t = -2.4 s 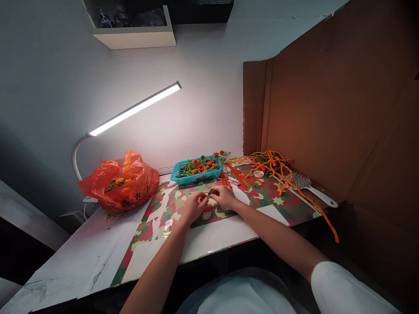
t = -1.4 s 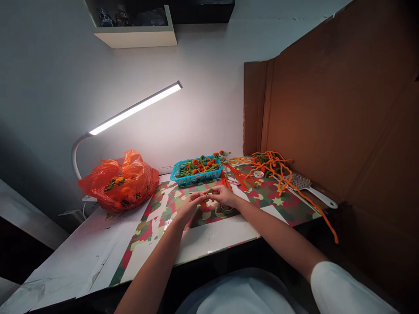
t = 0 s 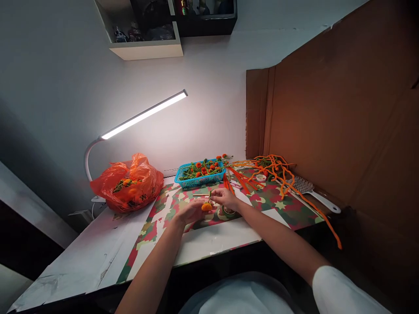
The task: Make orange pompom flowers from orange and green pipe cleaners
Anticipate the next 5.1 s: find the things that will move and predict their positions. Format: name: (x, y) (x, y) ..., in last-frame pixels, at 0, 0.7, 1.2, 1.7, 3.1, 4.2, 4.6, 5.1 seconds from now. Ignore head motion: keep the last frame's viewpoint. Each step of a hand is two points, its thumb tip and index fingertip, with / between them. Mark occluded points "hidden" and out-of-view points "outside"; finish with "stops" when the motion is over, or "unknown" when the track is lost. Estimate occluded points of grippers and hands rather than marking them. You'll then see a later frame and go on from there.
orange pompom flower with green stem: (207, 205) (208, 203) (210, 202) (211, 204) (211, 197) (209, 204) (210, 205) (207, 214)
left hand: (209, 201)/(212, 204) (212, 200)/(213, 203) (212, 197)/(213, 198) (213, 199)/(211, 202) (211, 197)/(211, 200) (204, 192)/(208, 195) (213, 200)/(211, 203) (210, 207)/(209, 211)

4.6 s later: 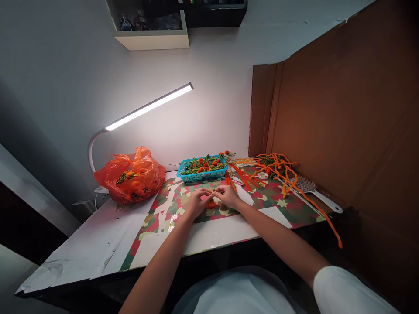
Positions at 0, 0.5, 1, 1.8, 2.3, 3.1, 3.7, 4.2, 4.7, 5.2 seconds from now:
orange pompom flower with green stem: (211, 200) (209, 209) (211, 198) (211, 201) (210, 208) (210, 205) (209, 205) (209, 206) (209, 207) (207, 209)
left hand: (215, 195)/(213, 199) (212, 202)/(211, 206) (202, 184)/(204, 186) (214, 196)/(213, 200) (215, 200)/(215, 205) (215, 194)/(214, 198) (215, 198)/(216, 202) (214, 197)/(214, 198) (215, 198)/(215, 202) (215, 197)/(213, 204)

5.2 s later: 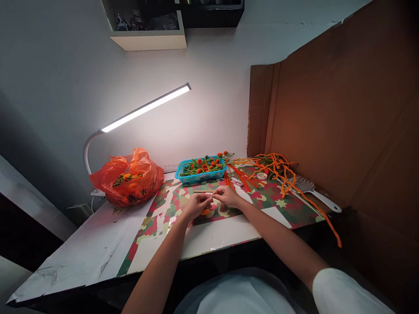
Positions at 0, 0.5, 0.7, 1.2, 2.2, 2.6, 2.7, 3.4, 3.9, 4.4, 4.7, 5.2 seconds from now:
orange pompom flower with green stem: (206, 210) (204, 207) (207, 203) (211, 196) (195, 182) (196, 192) (196, 192) (202, 187) stops
left hand: (214, 198)/(212, 206) (214, 197)/(213, 201) (213, 196)/(215, 197) (208, 194)/(210, 197) (194, 175)/(196, 178) (198, 180)/(201, 180) (199, 182)/(203, 180) (201, 189)/(202, 186) (199, 185)/(201, 188) (204, 189)/(206, 195) (209, 191)/(210, 195) (207, 191)/(206, 197)
right hand: (211, 196)/(211, 198) (212, 196)/(212, 198) (213, 194)/(213, 198) (213, 194)/(213, 199) (200, 193)/(200, 189) (195, 196)/(196, 192) (196, 196)/(198, 191) (204, 188)/(204, 185) (205, 188)/(207, 185) (205, 186)/(204, 183) (207, 185)/(206, 182) (203, 189)/(202, 183)

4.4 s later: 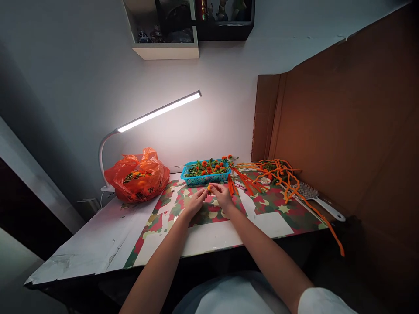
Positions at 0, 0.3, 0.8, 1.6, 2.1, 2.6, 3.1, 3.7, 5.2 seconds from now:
right hand: (210, 187)/(209, 184) (212, 186)/(211, 184) (208, 190)/(207, 184) (207, 194)/(209, 187) (204, 196)/(212, 176) (204, 191)/(203, 189) (207, 191)/(206, 189) (205, 191)/(209, 182) (209, 188)/(210, 185)

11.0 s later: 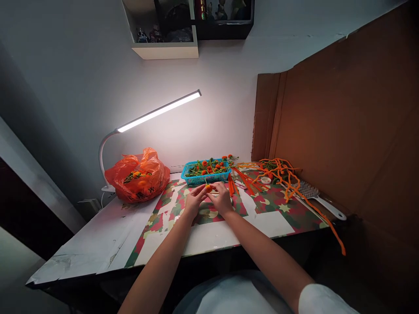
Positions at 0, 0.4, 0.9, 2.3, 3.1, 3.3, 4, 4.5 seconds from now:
left hand: (206, 188)/(206, 185) (208, 191)/(208, 190) (208, 191)/(209, 190) (209, 193)/(210, 194) (203, 186)/(205, 187) (202, 184)/(205, 188) (205, 187)/(205, 188) (208, 189)/(208, 186)

